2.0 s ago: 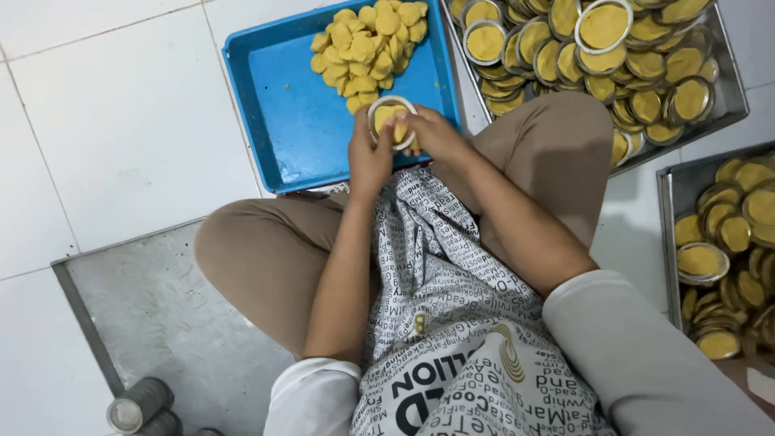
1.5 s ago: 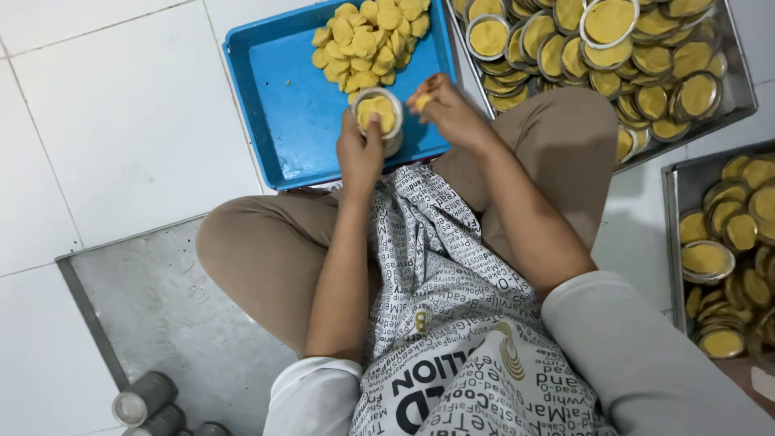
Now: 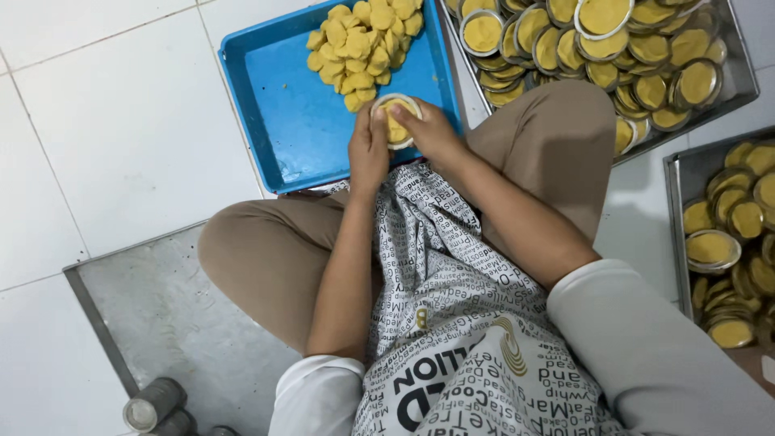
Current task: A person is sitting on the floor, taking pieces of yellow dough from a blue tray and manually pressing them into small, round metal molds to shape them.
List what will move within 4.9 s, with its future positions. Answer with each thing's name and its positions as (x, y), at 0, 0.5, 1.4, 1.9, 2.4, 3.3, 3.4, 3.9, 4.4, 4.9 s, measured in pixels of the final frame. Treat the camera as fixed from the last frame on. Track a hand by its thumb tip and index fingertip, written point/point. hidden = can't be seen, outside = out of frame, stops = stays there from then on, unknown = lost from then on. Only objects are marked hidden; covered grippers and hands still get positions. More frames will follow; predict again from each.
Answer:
round metal mold with yellow dough: (396, 121) (393, 118) outside outside stops
round metal mold: hidden hidden (377, 134) (377, 134) (377, 134) (377, 134) (377, 134) (373, 134) (365, 112) (375, 116)
yellow dough piece: hidden hidden hidden hidden hidden (416, 101) (410, 109) (385, 107) (367, 116) (373, 118)
yellow dough piece: hidden hidden hidden hidden hidden (431, 76) (419, 84) (398, 122) hidden hidden
left hand: (377, 108)/(378, 96) (396, 117)/(379, 102) (377, 116)/(377, 104) (361, 113)/(359, 100) (333, 99)/(330, 89) (364, 124)/(365, 109) (359, 124)/(361, 110) (353, 124)/(347, 126) (358, 110)/(357, 120) (363, 104)/(360, 87)
right hand: (391, 105)/(389, 100) (404, 91)/(392, 114) outside/(515, 13) (452, 62)/(449, 43) (371, 65)/(366, 33) (418, 87)/(430, 73) (414, 96)/(420, 85) (391, 110)/(399, 91) (373, 116)/(379, 100) (383, 103)/(380, 102)

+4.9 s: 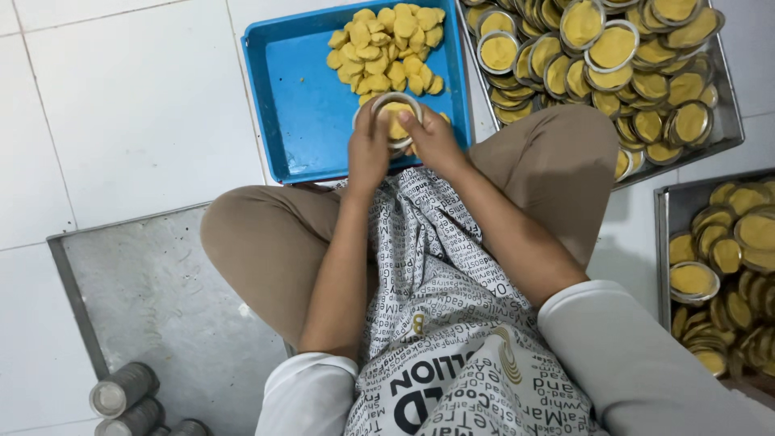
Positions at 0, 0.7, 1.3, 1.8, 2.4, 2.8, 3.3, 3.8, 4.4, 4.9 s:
round metal mold: (395, 120) (403, 127) (582, 25) (581, 45) stops
round metal mold: hidden (385, 122) (385, 122) (392, 127) (399, 118) (407, 126) (422, 128) outside (606, 24) (606, 24)
yellow dough piece: (395, 120) (407, 125) (596, 24) (589, 38) (589, 38) (589, 38) (589, 38) hidden hidden hidden
yellow dough piece: hidden hidden (542, 50) (405, 111) (398, 119) (407, 130) (420, 130) outside (604, 26) (604, 26)
left hand: (384, 106)/(382, 90) (405, 113)/(403, 95) (360, 133)/(352, 107) (373, 118)/(367, 122) (399, 114)/(387, 98) (392, 103)/(401, 92) (402, 115)/(408, 95) (403, 118)/(402, 103) (366, 119)/(370, 107) (363, 141)/(370, 119)
right hand: (402, 109)/(398, 108) (412, 110)/(407, 113) (563, 21)/(556, 22) (401, 117)/(417, 91) (406, 114)/(399, 108) (405, 110)/(403, 117) (421, 112)/(418, 127) (586, 8)/(574, 0) (410, 88)/(414, 54) (424, 79)/(417, 71)

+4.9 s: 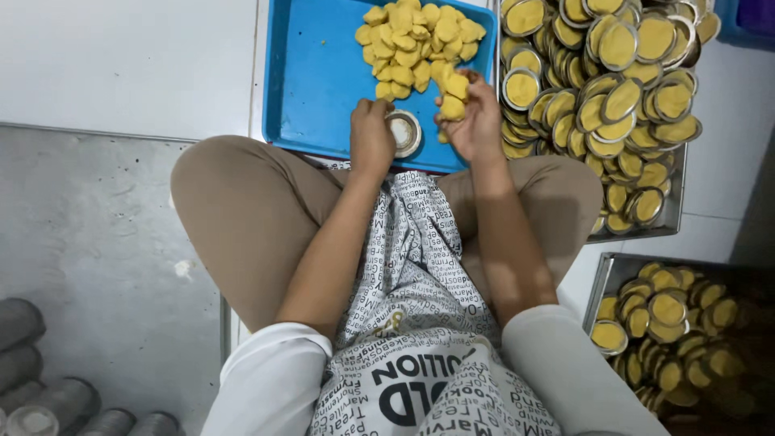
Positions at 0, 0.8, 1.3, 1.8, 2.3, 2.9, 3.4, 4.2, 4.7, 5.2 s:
round metal mold: (401, 133) (407, 132) (413, 110) (430, 118) (437, 119) (614, 48) hidden hidden hidden hidden
round metal mold: hidden hidden hidden hidden hidden (401, 126) (401, 126) (421, 108) (430, 106) (435, 116)
handful of yellow dough pieces: (453, 93) (433, 122) (435, 124) (437, 152) (455, 153) (580, 77) (473, 98) (436, 144) (435, 146) (445, 150)
left hand: (378, 125)/(391, 106) (397, 120)/(389, 118) (412, 109)/(405, 113) (442, 113)/(428, 91) (453, 124)/(440, 87) (384, 118)/(394, 99) (383, 110)/(376, 105) (425, 91)/(425, 91) (437, 108)/(424, 83) (444, 121)/(432, 78)
right hand: (465, 85)/(460, 75) (423, 126)/(437, 115) (420, 125)/(429, 112) (441, 109)/(431, 119) (464, 103)/(433, 119) (610, 55)/(604, 63) (476, 88)/(489, 88) (426, 102)/(427, 115) (435, 101)/(428, 97) (455, 92)/(436, 105)

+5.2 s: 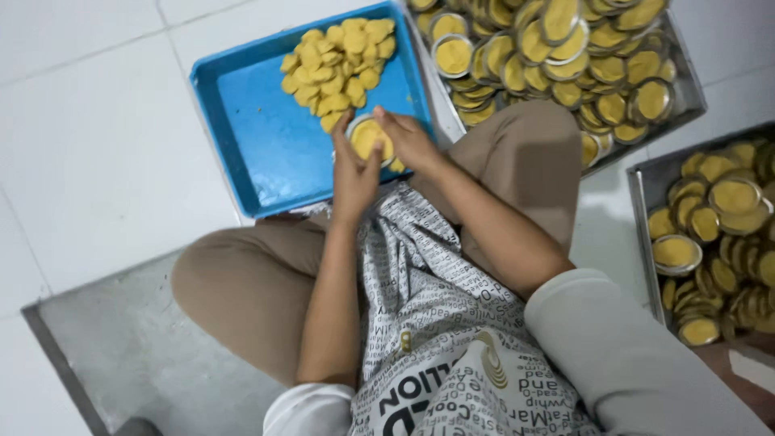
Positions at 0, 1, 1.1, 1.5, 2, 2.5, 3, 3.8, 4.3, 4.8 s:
round metal mold: (369, 139) outside outside outside outside outside outside hidden hidden hidden
round metal mold: hidden (350, 157) (350, 157) (344, 136) (364, 134) (364, 139) (399, 101) hidden hidden hidden
round metal mold: hidden hidden hidden hidden hidden hidden hidden (350, 154) (340, 134) (357, 134)
handful of yellow dough pieces: (397, 162) (409, 90) (390, 114) (360, 133) (363, 134) (364, 139) (399, 101) hidden hidden hidden
yellow dough piece: hidden hidden hidden hidden hidden hidden hidden (379, 114) (337, 136) (355, 134)
left hand: (376, 142)/(346, 110) (337, 152)/(333, 138) (335, 152)/(328, 147) (334, 135)/(329, 143) (339, 129)/(351, 124) (351, 130)/(351, 122) (357, 133)/(361, 119) (338, 156)/(322, 150) (337, 132)/(324, 129) (351, 129)/(342, 109)
right hand: (379, 107)/(370, 126) (402, 96)/(416, 79) (385, 122)/(388, 101) (357, 137)/(358, 116) (366, 122)/(367, 129) (366, 127)/(365, 133) (413, 93)/(418, 109) (373, 121)/(380, 97) (346, 146)/(354, 111) (367, 116)/(361, 125)

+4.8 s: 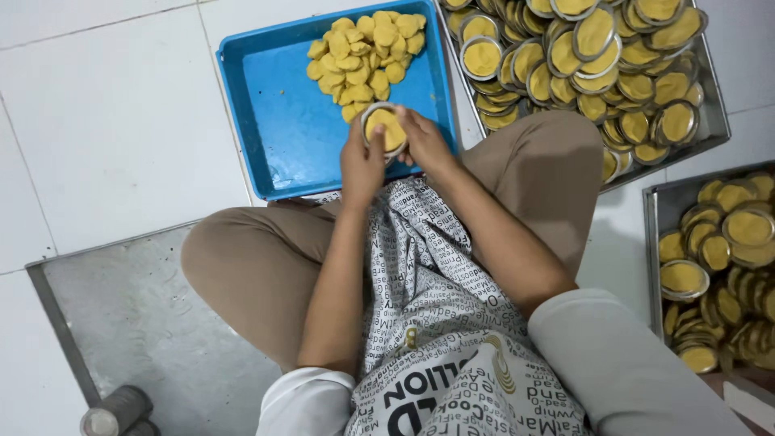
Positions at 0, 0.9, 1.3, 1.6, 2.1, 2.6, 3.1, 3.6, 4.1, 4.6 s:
round metal mold: (384, 130) outside (629, 31) stops
round metal mold: hidden (375, 150) (375, 150) (375, 150) (375, 150) (375, 150) (371, 145) (375, 132) (381, 127) (379, 124)
yellow dough piece: (384, 130) outside (628, 31) (628, 31) (628, 31) (628, 31) (628, 31) hidden hidden hidden
handful of yellow dough pieces: hidden hidden hidden (405, 29) (396, 50) (418, 96) (414, 113) (398, 131) (399, 154) (396, 158)
left hand: (381, 123)/(374, 103) (360, 125)/(359, 118) (355, 126)/(355, 116) (355, 124)/(356, 116) (357, 118)/(355, 108) (364, 139)/(362, 125) (350, 136)/(346, 137) (384, 131)/(367, 127) (363, 119)/(366, 104) (377, 120)/(366, 103)
right hand: (396, 113)/(387, 121) (561, 2)/(554, 8) (467, 24)/(471, 19) (392, 41)/(403, 18) (381, 62)/(411, 54) (400, 132)/(388, 95) (413, 103)/(422, 94) (387, 146)/(386, 117) (379, 123)/(384, 123) (383, 129)/(382, 133)

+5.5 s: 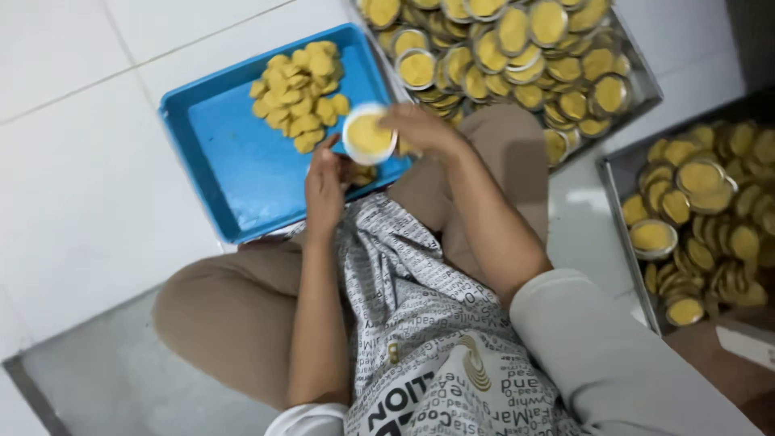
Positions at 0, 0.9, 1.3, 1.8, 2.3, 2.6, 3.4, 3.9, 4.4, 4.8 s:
round metal mold: (369, 133) (501, 30) (501, 30) (501, 30) (501, 30) (501, 30) (501, 30) (501, 30) (501, 30) hidden
round metal mold: hidden (328, 173) (328, 173) (328, 169) (327, 167) (322, 167) (321, 156) (331, 163) (343, 155) (502, 31)
handful of yellow dough pieces: (406, 145) (352, 138) (344, 157) (334, 167) (330, 170) (327, 168) (322, 156) (331, 165) (344, 155) (460, 56)
left hand: (326, 154)/(339, 134) (313, 169)/(304, 169) (305, 167)/(301, 166) (314, 169)/(306, 172) (312, 168)/(310, 170) (307, 169)/(305, 172) (316, 151)/(307, 147) (315, 153)/(318, 140) (333, 154)/(326, 135) (313, 170)/(317, 154)
right hand: (381, 123)/(384, 129) (350, 141)/(355, 122) (345, 162)/(341, 146) (333, 169)/(329, 158) (325, 177)/(328, 160) (325, 176)/(325, 157) (326, 147)/(327, 158) (328, 149)/(323, 162) (346, 140)/(351, 152) (476, 26)/(481, 32)

